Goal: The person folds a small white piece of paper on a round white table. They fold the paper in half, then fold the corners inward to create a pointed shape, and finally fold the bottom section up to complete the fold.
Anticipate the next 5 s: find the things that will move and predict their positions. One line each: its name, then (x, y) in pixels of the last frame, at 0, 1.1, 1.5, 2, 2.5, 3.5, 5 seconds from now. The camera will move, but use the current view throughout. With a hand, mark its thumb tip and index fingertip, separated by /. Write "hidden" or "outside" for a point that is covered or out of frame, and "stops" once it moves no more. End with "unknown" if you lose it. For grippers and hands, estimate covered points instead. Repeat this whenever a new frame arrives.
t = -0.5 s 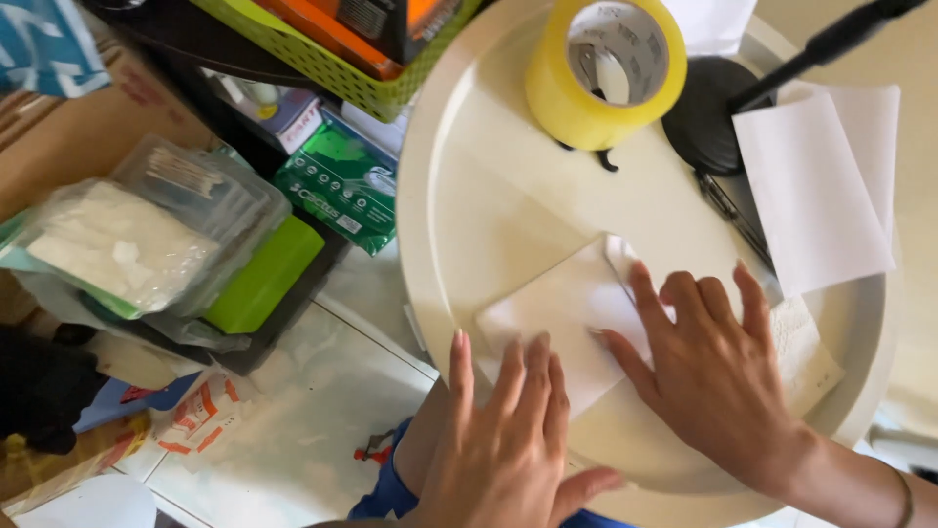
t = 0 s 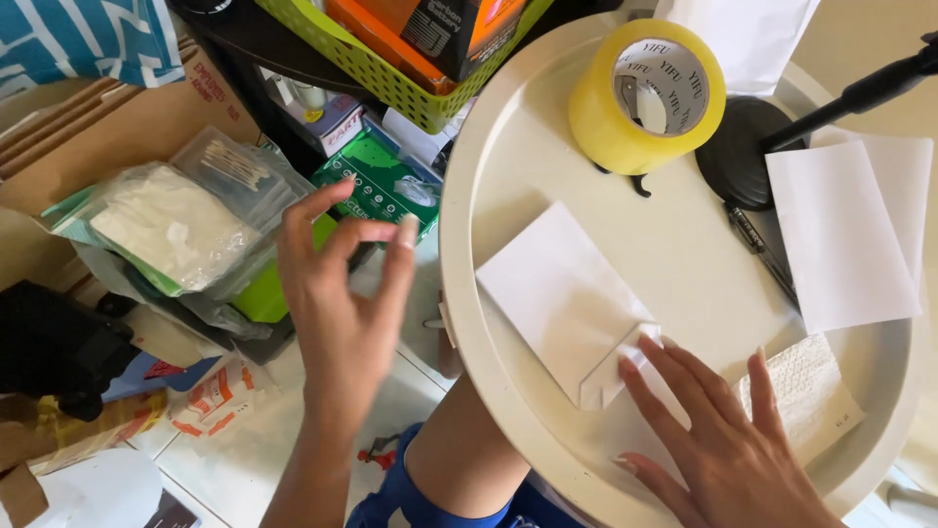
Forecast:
small folded white paper envelope: (566, 305) (598, 286) (587, 285) stops
strip of clear tape: hidden (450, 193) (553, 265) (665, 331) (623, 359) stops
left hand: (409, 231)/(398, 249) (439, 186)/(445, 191) (545, 288)/(569, 258) (645, 396)/(662, 326) (618, 449)/(597, 368) (622, 446)/(590, 371) (648, 444)/(598, 352)
right hand: (627, 459)/(627, 364) (613, 443)/(625, 357) (682, 390)/(649, 305) (678, 345)/(665, 346) (662, 381)/(652, 384) (634, 372)/(644, 386) (666, 381)/(627, 378)

